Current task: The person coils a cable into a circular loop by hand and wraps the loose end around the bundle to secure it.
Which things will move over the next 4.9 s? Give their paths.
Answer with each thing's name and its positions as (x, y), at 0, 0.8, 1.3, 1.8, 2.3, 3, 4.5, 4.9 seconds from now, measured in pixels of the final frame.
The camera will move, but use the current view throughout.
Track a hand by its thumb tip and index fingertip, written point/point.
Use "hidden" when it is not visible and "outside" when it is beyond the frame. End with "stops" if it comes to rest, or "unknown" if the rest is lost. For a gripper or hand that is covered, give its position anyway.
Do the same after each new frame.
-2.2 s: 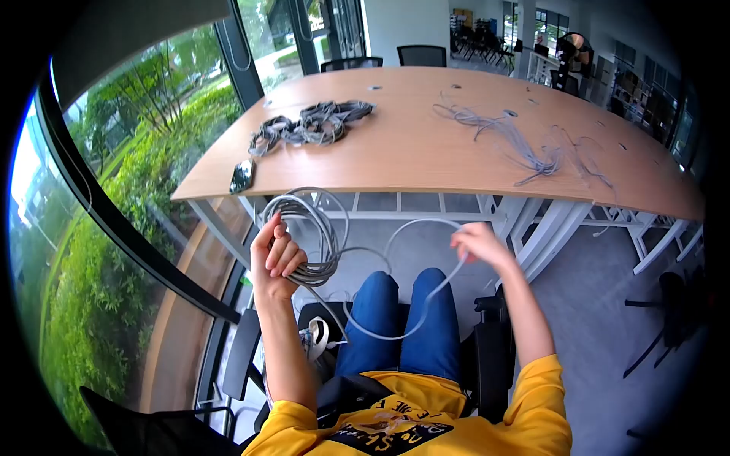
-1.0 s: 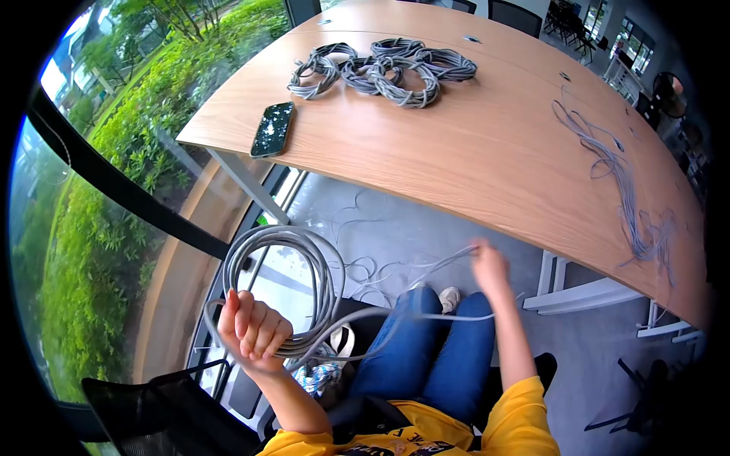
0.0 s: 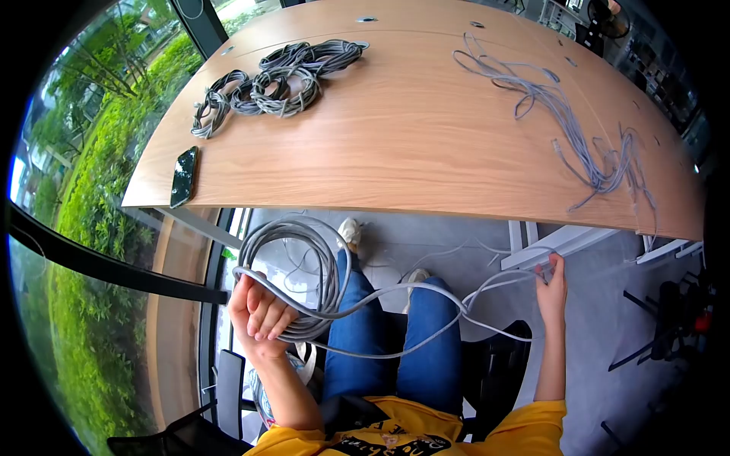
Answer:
grey coiled cable: (292, 280) (311, 266) (362, 313) outside outside outside outside outside
left hand: (241, 272)/(244, 305) (266, 250)/(266, 286) (328, 297)/(341, 337) outside outside outside outside outside
right hand: (542, 272)/(552, 258) (507, 270)/(521, 246) (448, 332)/(454, 290) unknown

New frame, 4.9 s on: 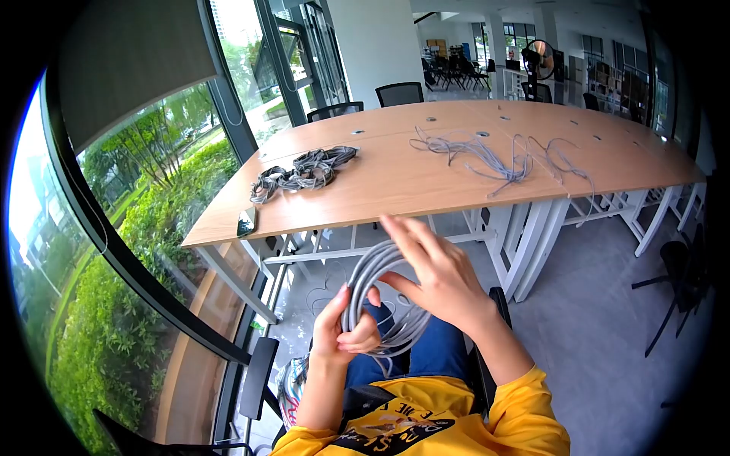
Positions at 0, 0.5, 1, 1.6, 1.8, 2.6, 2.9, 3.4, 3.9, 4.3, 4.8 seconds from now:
grey coiled cable: (386, 299) (384, 305) (376, 305) (289, 261) (226, 262) (287, 277) (248, 268) (283, 252) (365, 288) (364, 287) (374, 285)
left hand: (339, 287)/(374, 302) (312, 282)/(354, 314) (304, 276)/(347, 310) (216, 264)/(235, 217) (167, 280)/(172, 231) (208, 270)/(230, 224) (188, 281)/(193, 236) (304, 237)/(320, 230) (373, 265)/(382, 286) (331, 250)/(343, 277) (321, 259)/(327, 296)
right hand: (390, 269)/(393, 224) (393, 277)/(390, 263) (373, 262)/(387, 263) (368, 281)/(363, 301) (379, 291)/(381, 297) (354, 280)/(366, 287) (373, 275)/(377, 287) (381, 294)/(377, 289) (364, 271)/(363, 256) (359, 263)/(351, 256) (365, 233)/(374, 226)

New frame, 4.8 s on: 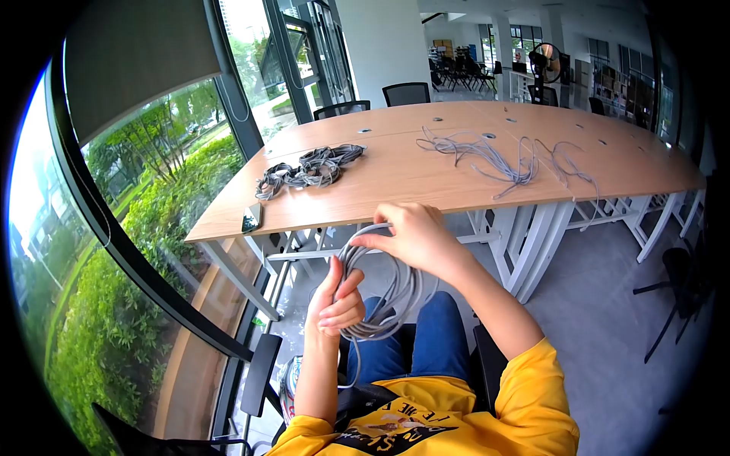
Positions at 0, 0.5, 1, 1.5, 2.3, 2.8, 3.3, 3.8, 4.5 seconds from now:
grey coiled cable: (382, 284) (354, 273) (368, 265) (373, 262) (374, 263) (380, 260) (377, 259) (374, 260) (386, 266)
left hand: (330, 256)/(335, 293) (292, 249)/(301, 284) (305, 251)/(324, 290) (322, 251)/(336, 270) (340, 257)/(352, 258) (325, 242)/(340, 290) (309, 247)/(333, 292) (316, 249)/(334, 286) (338, 243)/(364, 284)
right hand: (374, 231)/(383, 225) (401, 241)/(383, 256) (387, 231)/(399, 256) (405, 218)/(414, 252) (413, 210)/(411, 249) (427, 201)/(430, 249) (422, 208)/(403, 236) (427, 214)/(405, 226) (421, 228)/(416, 267)

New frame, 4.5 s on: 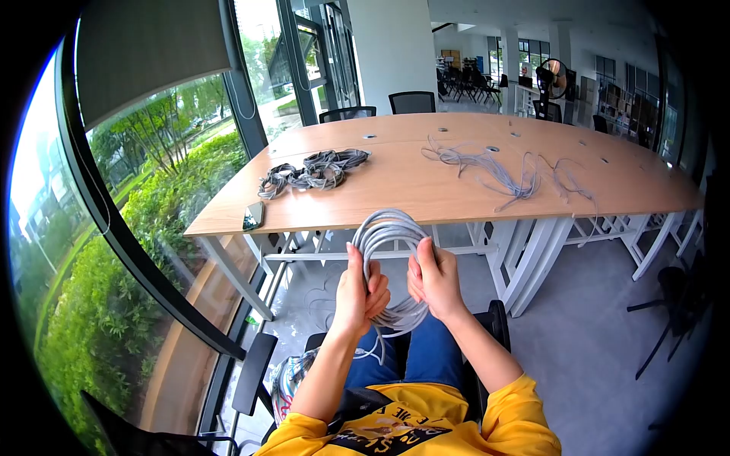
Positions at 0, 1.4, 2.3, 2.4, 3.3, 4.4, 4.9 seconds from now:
grey coiled cable: (391, 271) (389, 283) (399, 301) (400, 301) (349, 287) (251, 254) (340, 257)
left hand: (345, 246)/(368, 288) (335, 263)/(353, 303) (341, 269)/(412, 284) (354, 271)/(403, 301) (285, 256)/(303, 310) (243, 234)/(275, 258) (356, 244)/(366, 265)
right hand: (427, 236)/(420, 273) (396, 257)/(400, 216) (398, 265)/(393, 253) (398, 263)/(394, 252) (408, 256)/(394, 276) (392, 313)/(391, 307) (367, 288)/(368, 277)

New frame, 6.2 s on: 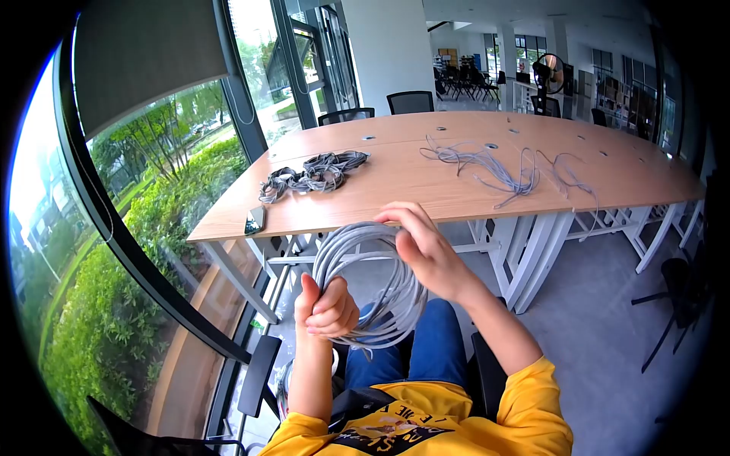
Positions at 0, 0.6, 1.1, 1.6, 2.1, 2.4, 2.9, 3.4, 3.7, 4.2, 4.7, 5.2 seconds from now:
grey coiled cable: (370, 285) (380, 268) (379, 276) (386, 278) (390, 281) (394, 282) (370, 257) (386, 263) (382, 265) (388, 266) (389, 283) (394, 289)
left hand: (299, 270)/(312, 311) (312, 240)/(357, 260) (302, 244)/(347, 276) (324, 243)/(365, 276) (356, 253)/(363, 281) (369, 262)/(368, 284) (310, 254)/(337, 275) (331, 256)/(362, 281) (338, 251)/(366, 278) (341, 269)/(381, 280) (376, 284)/(388, 312) (372, 288)/(380, 321)
right hand: (377, 247)/(388, 213) (390, 228)/(391, 229) (382, 240)/(383, 244) (393, 235)/(388, 250) (397, 237)/(409, 223) (410, 215)/(417, 216) (401, 255)/(413, 226) (426, 242)/(416, 272) (420, 248)/(404, 276) (410, 252)/(412, 252) (411, 256)/(398, 223) (391, 242)/(404, 243)

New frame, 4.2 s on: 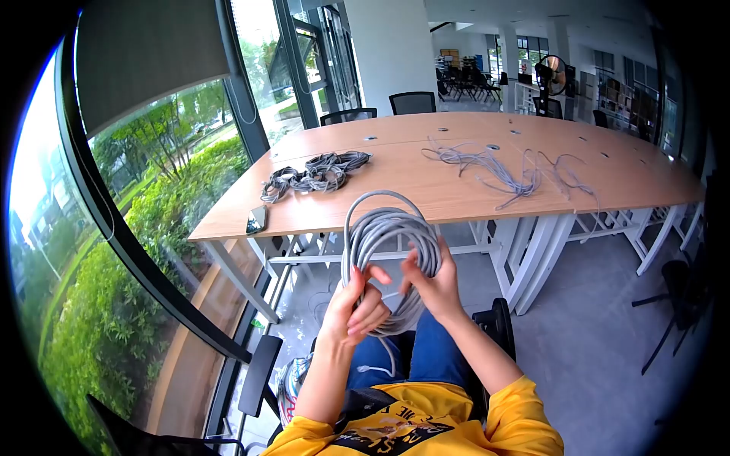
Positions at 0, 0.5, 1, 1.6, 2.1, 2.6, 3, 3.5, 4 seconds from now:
grey coiled cable: (391, 267) (392, 283) (397, 289) (384, 290) (304, 263) (256, 257) (325, 261) (366, 277) (368, 277)
left hand: (344, 269)/(384, 280) (379, 284)/(391, 312) (376, 289)/(383, 322) (327, 290)/(390, 283) (252, 261)/(260, 211) (273, 234)/(250, 212) (350, 250)/(346, 225) (332, 248)/(356, 264) (330, 258)/(344, 291)
right hand: (413, 253)/(415, 253) (414, 257)/(402, 223) (394, 242)/(407, 244) (389, 249)/(387, 252) (397, 270)/(382, 303) (394, 302)/(403, 298) (383, 289)/(391, 281) (370, 263)/(389, 245) (418, 214)/(417, 214)

